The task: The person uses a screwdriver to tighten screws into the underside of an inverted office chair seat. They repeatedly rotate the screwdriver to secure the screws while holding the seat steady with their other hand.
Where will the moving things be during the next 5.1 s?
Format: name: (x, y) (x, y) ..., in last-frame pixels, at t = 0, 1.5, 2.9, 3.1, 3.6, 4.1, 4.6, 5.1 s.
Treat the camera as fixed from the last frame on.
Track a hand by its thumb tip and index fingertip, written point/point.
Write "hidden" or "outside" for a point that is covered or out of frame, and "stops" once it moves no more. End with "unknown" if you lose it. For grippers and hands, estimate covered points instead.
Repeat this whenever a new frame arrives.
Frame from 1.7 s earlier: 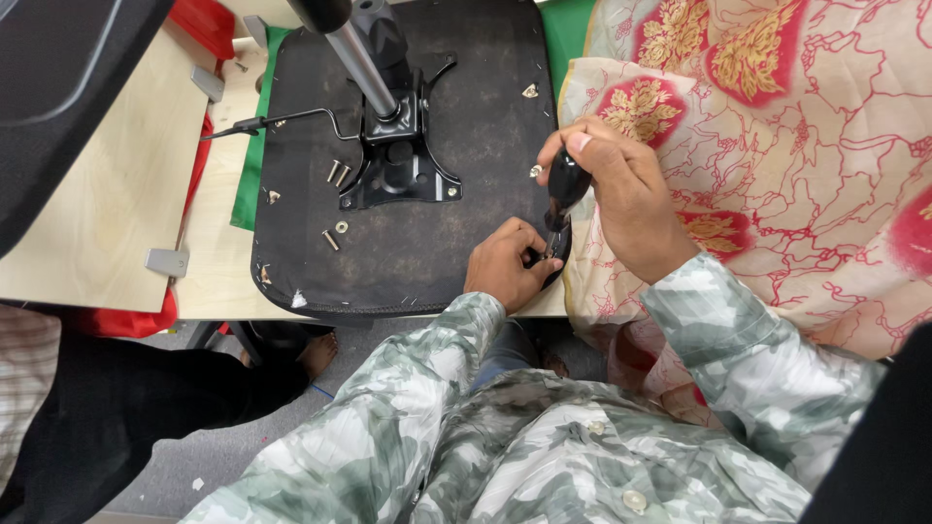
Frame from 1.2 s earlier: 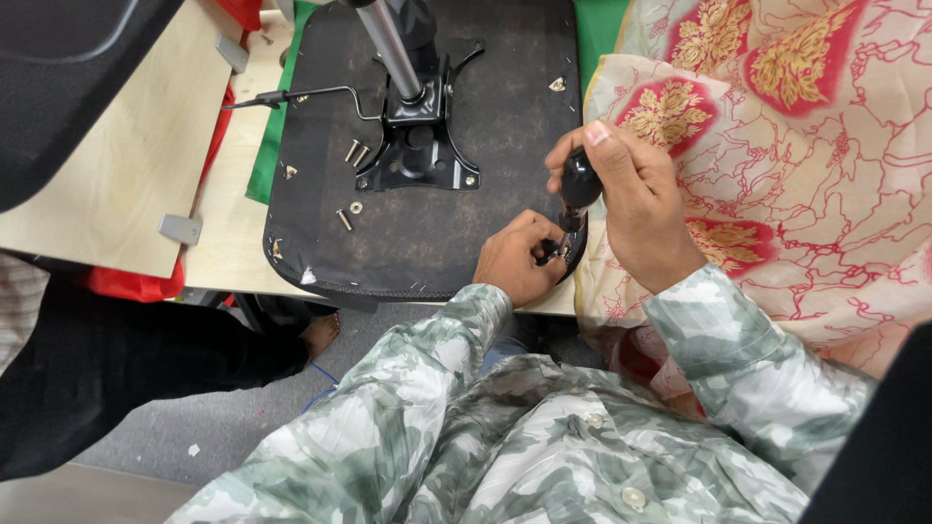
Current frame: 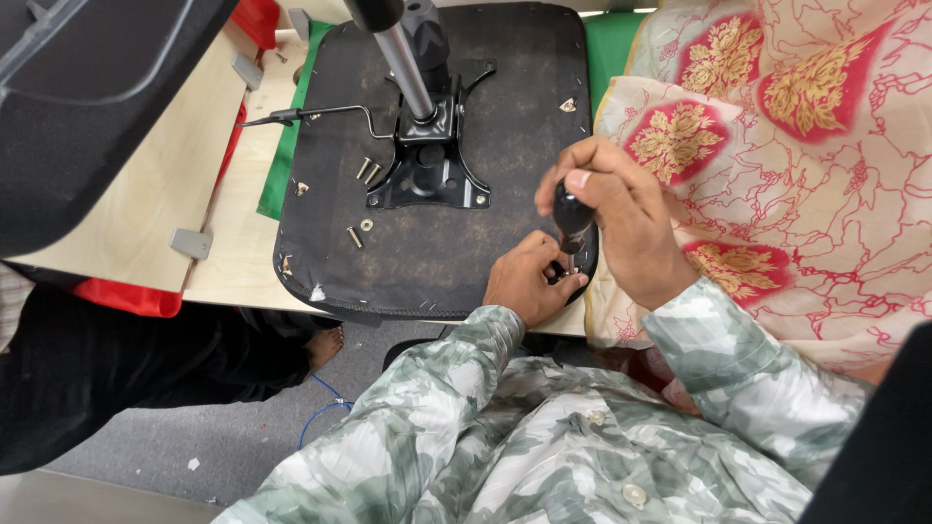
black-handled screwdriver: (572, 226) (591, 211) (583, 224) (580, 223) (582, 214) stops
right hand: (580, 179)/(560, 182) (614, 157)/(577, 176) (614, 186)/(590, 165) (611, 182)/(579, 181) (612, 157)/(574, 186) (606, 156)/(593, 168) (618, 160)/(595, 164) (611, 168)/(592, 161)

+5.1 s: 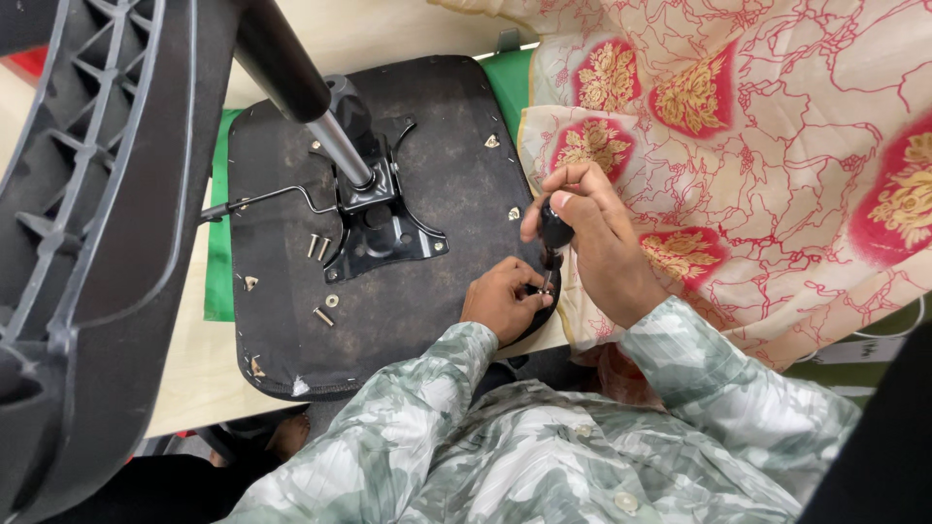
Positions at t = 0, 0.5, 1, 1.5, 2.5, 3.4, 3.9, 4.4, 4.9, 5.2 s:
black-handled screwdriver: (553, 243) (565, 236) (558, 242) (562, 225) (541, 247) (551, 230) (553, 247) (557, 242) (562, 234) (556, 252)
right hand: (566, 199)/(547, 196) (590, 173)/(559, 199) (571, 203)/(554, 210) (591, 159)/(554, 184) (540, 208)/(520, 215) (571, 171)/(538, 183) (552, 207)/(545, 207) (567, 191)/(549, 201) (577, 172)/(547, 194) (549, 209)/(541, 221)

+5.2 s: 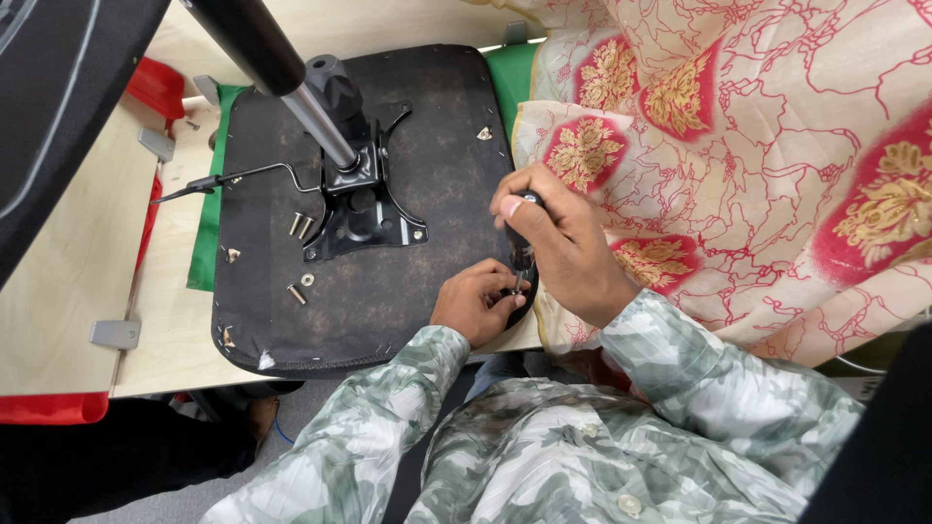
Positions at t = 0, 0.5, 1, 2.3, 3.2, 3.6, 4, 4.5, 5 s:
black-handled screwdriver: (521, 247) (519, 242) (525, 238) (526, 229) (533, 240) (527, 239) (522, 239) (528, 237) (518, 232)
right hand: (514, 203)/(507, 215) (525, 199)/(503, 207) (537, 191)/(504, 201) (542, 160)/(510, 180) (542, 196)/(524, 207) (533, 193)/(510, 206) (528, 195)/(510, 204) (538, 187)/(516, 194) (527, 181)/(511, 186)

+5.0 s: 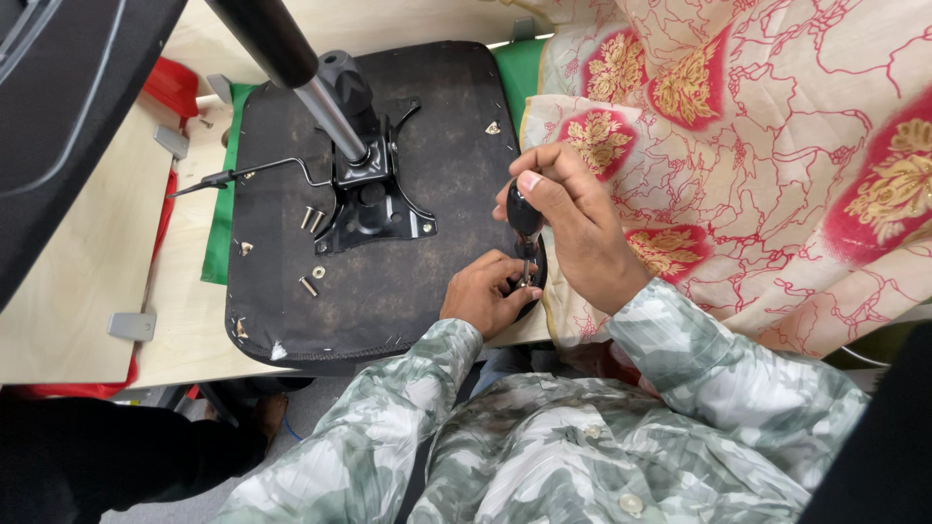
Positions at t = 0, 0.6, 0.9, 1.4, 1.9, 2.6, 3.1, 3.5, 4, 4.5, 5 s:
black-handled screwdriver: (526, 227) (531, 236) (532, 231) (528, 233) (531, 225) (524, 229) (552, 221) (545, 223) (551, 268) (560, 263) (570, 214)
right hand: (535, 177)/(518, 182) (537, 186)/(528, 191) (540, 177)/(518, 195) (533, 176)/(508, 194) (531, 175)/(525, 183) (528, 185)/(504, 195) (575, 158)/(555, 183) (557, 174)/(540, 182) (558, 212)/(551, 227) (562, 165)/(568, 189) (582, 105)/(588, 142)

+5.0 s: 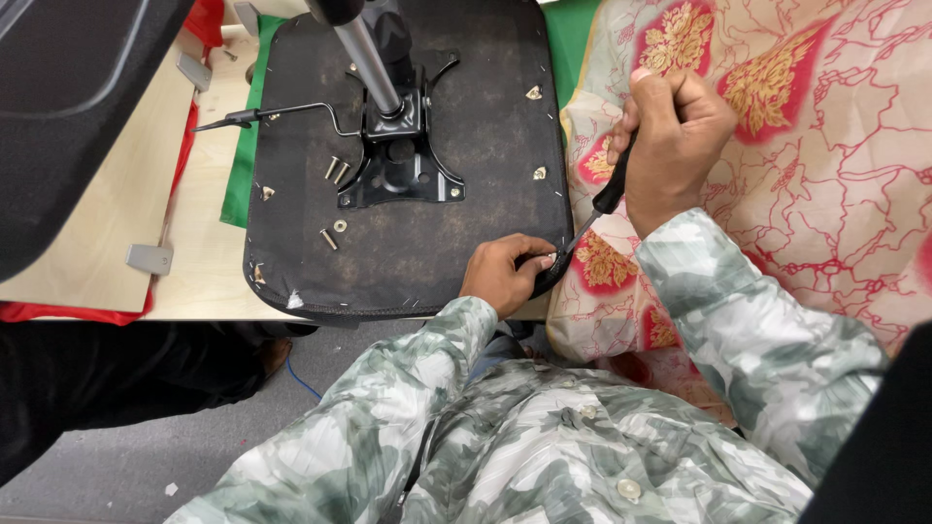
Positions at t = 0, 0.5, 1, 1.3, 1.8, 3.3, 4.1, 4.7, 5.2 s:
black-handled screwdriver: (612, 191) (583, 200) (577, 197) (576, 197) (570, 193) (582, 192) (587, 195) (585, 187) (603, 174)
silver screw: (552, 258) (548, 260) (552, 260) (548, 258) (543, 259) (548, 247) (539, 257) (539, 251) (406, 230)
left hand: (546, 259)/(549, 250) (546, 258)/(551, 247) (556, 261)/(553, 249) (556, 264)/(552, 251) (556, 264)/(553, 251) (557, 262)/(555, 245) (552, 264)/(553, 257) (544, 258)/(543, 247) (420, 238)/(416, 219)
right hand: (645, 75)/(644, 116) (590, 85)/(595, 130) (576, 91)/(583, 136) (583, 86)/(589, 137) (589, 122)/(571, 136) (632, 128)/(590, 145) (637, 138)/(603, 136) (588, 139)/(612, 118) (641, 112)/(660, 113)

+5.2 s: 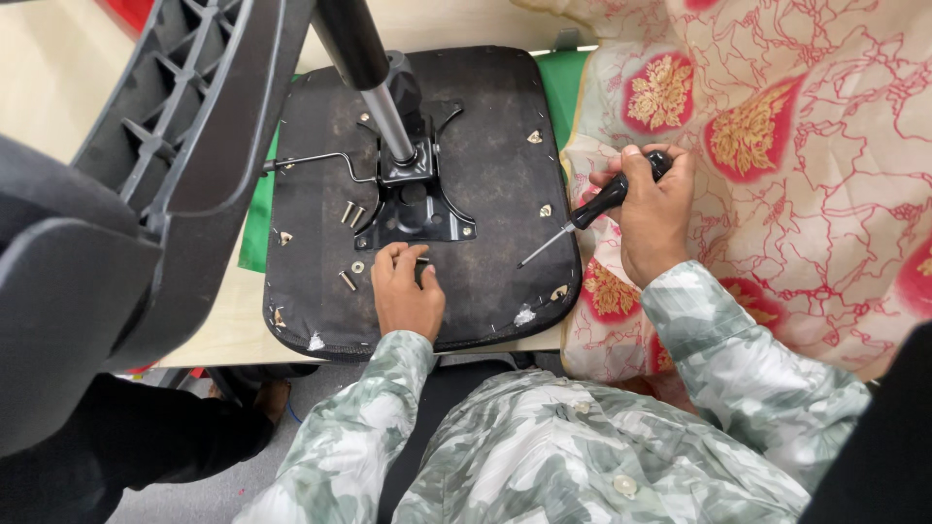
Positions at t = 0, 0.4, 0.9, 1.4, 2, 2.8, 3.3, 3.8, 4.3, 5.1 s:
black-handled screwdriver: (599, 205) (599, 179) (592, 152) (563, 156) (574, 164) (574, 173) (561, 172) (570, 170) (559, 169) (581, 164)
silver screw: (546, 211) (546, 211) (546, 211) (574, 193) (570, 206) (573, 195) (565, 203) (565, 204) (570, 200) (572, 200)
left hand: (429, 269)/(426, 252) (520, 246)/(524, 237) (556, 221)/(551, 214) (553, 225)/(551, 216) (547, 231)/(547, 224) (556, 233)/(552, 222) stops
right hand: (630, 151)/(646, 151) (607, 130)/(626, 119) (585, 115)/(601, 101) (545, 178)/(541, 154) (559, 179)/(559, 155) (589, 126)/(562, 157) (567, 133)/(540, 140) (587, 110)/(566, 133) (564, 132)/(550, 136) (599, 96)/(573, 128)

